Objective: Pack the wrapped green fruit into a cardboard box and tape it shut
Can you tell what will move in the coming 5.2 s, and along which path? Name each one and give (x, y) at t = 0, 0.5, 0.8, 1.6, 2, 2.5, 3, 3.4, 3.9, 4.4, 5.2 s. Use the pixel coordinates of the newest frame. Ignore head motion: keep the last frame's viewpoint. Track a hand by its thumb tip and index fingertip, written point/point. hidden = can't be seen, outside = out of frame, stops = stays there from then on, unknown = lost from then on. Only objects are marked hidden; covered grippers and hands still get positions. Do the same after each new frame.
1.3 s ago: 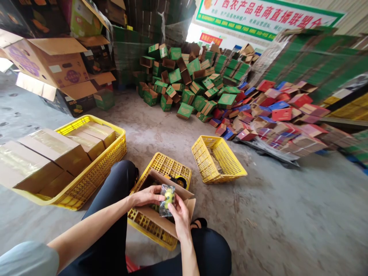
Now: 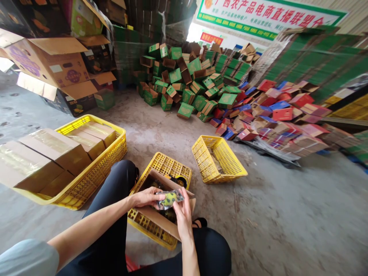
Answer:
plastic-wrapped green fruit: hidden hidden hidden hidden hidden hidden hidden hidden (159, 204) (169, 199) (170, 194)
left hand: (165, 197)/(168, 200) (164, 193)/(169, 185) (165, 196)/(169, 189) (165, 190)/(167, 193) (165, 197)/(169, 181) (164, 207)/(165, 193) (149, 198)/(158, 191) (151, 198)/(159, 200) (155, 202)/(161, 200) (165, 193)/(167, 192) (165, 195)/(168, 189)
right hand: (176, 200)/(181, 188) (179, 197)/(178, 197) (179, 197)/(177, 199) (178, 198)/(178, 201) (178, 198)/(177, 202) (174, 198)/(171, 199) (178, 198)/(174, 197) (168, 206)/(164, 208) (166, 205)/(163, 205) (180, 198)/(180, 191) (176, 199)/(175, 194)

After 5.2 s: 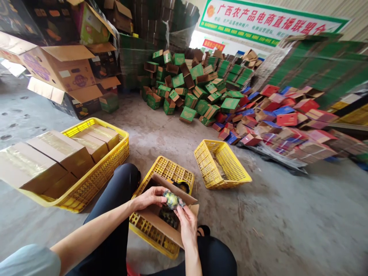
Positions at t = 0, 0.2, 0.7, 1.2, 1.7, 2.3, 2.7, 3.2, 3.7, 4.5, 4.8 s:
left hand: (167, 201)/(170, 195) (166, 204)/(172, 191) (166, 197)/(167, 195) (166, 201)/(167, 192) (166, 195)/(164, 195) (167, 199)/(170, 195) (166, 203)/(170, 193) (168, 201)/(171, 200) (166, 203)/(170, 193) (166, 197)/(168, 190) (165, 206)/(170, 186)

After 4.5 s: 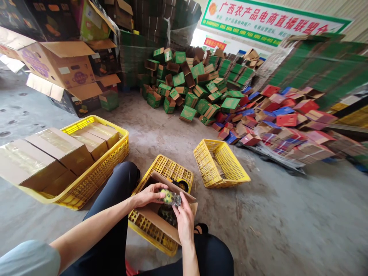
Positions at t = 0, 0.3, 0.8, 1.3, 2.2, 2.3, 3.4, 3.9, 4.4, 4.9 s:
left hand: (165, 195)/(168, 188) (165, 204)/(170, 184) (166, 200)/(170, 192) (166, 193)/(171, 189) (166, 200)/(166, 198) (167, 202)/(166, 199) (168, 209)/(167, 197) (167, 207)/(170, 189) (166, 197)/(168, 193) (167, 200)/(171, 193)

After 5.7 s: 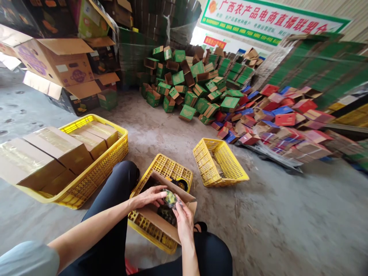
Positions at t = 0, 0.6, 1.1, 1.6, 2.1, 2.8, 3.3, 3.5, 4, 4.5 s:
right hand: (177, 202)/(175, 195) (178, 200)/(175, 193) (173, 203)/(177, 195) (174, 203)/(182, 191) (178, 201)/(176, 197) (179, 201)/(177, 196) (174, 202)/(175, 193) (173, 202)/(174, 194) (175, 201)/(174, 197) (177, 200)/(174, 198)

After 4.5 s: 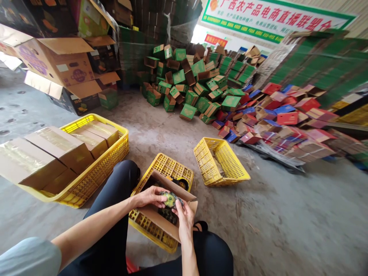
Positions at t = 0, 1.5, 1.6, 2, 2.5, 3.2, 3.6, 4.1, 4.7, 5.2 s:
left hand: (167, 199)/(171, 194) (166, 195)/(170, 190) (166, 196)/(170, 186) (165, 202)/(172, 188) (166, 196)/(168, 200) (167, 209)/(172, 200) (164, 215)/(173, 195) (164, 213)/(170, 192) (166, 200)/(168, 196) (166, 205)/(170, 196)

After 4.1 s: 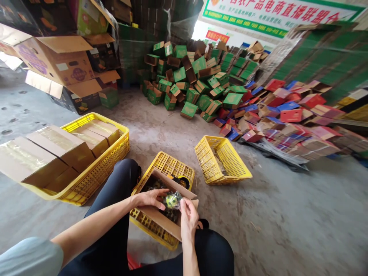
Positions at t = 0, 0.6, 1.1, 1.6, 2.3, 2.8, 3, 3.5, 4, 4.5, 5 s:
plastic-wrapped green fruit: (173, 201) (172, 199) (172, 200) (169, 196) (171, 192) (171, 196) (171, 197) (170, 198) (170, 197) (168, 194) (171, 198)
left hand: (165, 210)/(171, 190) (167, 198)/(169, 194) (167, 203)/(171, 194) (167, 193)/(168, 188) (166, 194)/(170, 186) (167, 189)/(166, 191) (167, 188)/(164, 193) (167, 187)/(169, 187) (167, 189)/(169, 185) (166, 185)/(169, 185) (167, 186)/(171, 188)

